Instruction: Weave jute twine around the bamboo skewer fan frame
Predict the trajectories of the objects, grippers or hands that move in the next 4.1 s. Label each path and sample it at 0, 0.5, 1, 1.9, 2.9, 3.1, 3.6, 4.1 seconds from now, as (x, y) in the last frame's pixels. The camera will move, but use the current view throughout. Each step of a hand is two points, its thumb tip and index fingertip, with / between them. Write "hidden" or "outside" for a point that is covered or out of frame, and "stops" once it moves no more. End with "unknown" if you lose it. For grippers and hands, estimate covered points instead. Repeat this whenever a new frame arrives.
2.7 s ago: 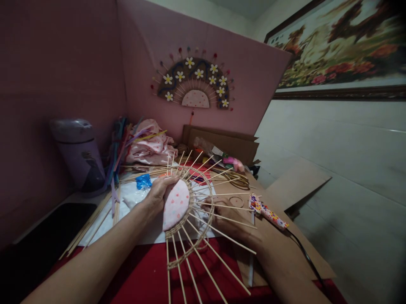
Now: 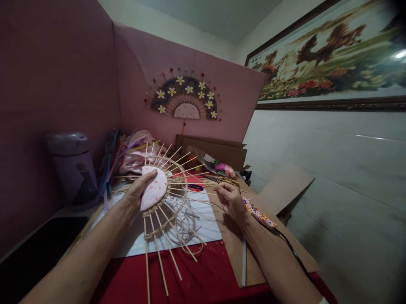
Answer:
right hand: (217, 187)/(216, 192) (213, 194)/(212, 197) (209, 203)/(204, 200) (206, 208)/(197, 205) (203, 210)/(196, 205) (205, 210)/(197, 205) (221, 191)/(217, 193) (203, 207)/(198, 204)

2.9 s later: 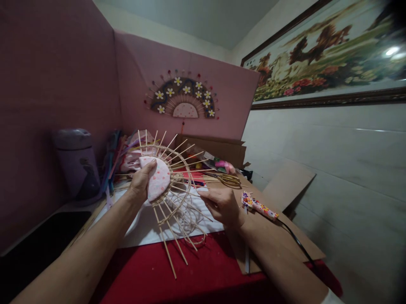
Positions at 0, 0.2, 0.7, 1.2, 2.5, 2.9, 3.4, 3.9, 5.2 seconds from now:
bamboo skewer fan frame with pink hub: (169, 180) (169, 179) (165, 178) (168, 181) hidden (165, 178) (160, 175) hidden (164, 176)
right hand: (204, 200)/(196, 196) (205, 199)/(198, 195) (221, 180)/(216, 184) (203, 198)/(198, 195) (203, 199)/(199, 198) (202, 201)/(199, 200) (208, 192)/(205, 194) (205, 201)/(202, 200) (210, 199)/(199, 198)

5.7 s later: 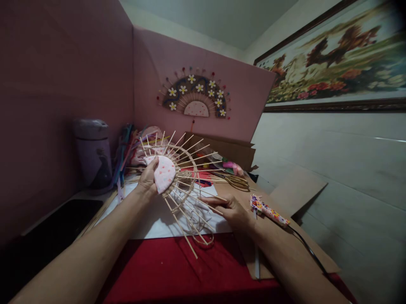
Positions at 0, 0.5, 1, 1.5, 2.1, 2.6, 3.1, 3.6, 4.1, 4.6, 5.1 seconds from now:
bamboo skewer fan frame with pink hub: (175, 172) (179, 172) (182, 172) (180, 166) (169, 160) (169, 161) (172, 162) (182, 164) (189, 167) (188, 166) (180, 162)
right hand: (209, 208)/(199, 199) (206, 209)/(193, 200) (209, 204)/(196, 197) (210, 204)/(197, 194) (210, 201)/(209, 207) (213, 199)/(210, 198) (207, 205)/(200, 204) (204, 215)/(195, 212) (200, 222)/(192, 218) unknown

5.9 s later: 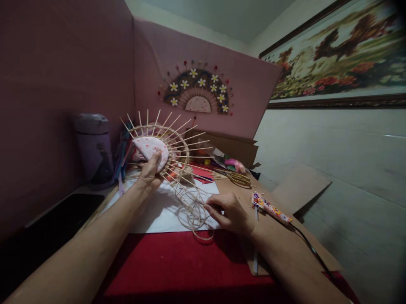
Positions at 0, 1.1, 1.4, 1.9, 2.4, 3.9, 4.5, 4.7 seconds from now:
bamboo skewer fan frame with pink hub: (167, 152) (177, 153) (179, 153) (164, 153) (176, 156) (191, 155) (185, 157) (184, 155)
left hand: (163, 152)/(166, 151) (178, 158)/(177, 160) (180, 159)/(179, 161) (165, 153)/(164, 152) (175, 158)/(176, 158) (198, 166)/(204, 170) (197, 167)/(207, 175) (198, 168)/(203, 177)
right hand: (206, 208)/(207, 212) (205, 213)/(192, 206) (204, 212)/(190, 202) (212, 199)/(202, 191) (202, 210)/(191, 205) (212, 189)/(207, 193) (210, 195)/(204, 192) (212, 190)/(207, 183)

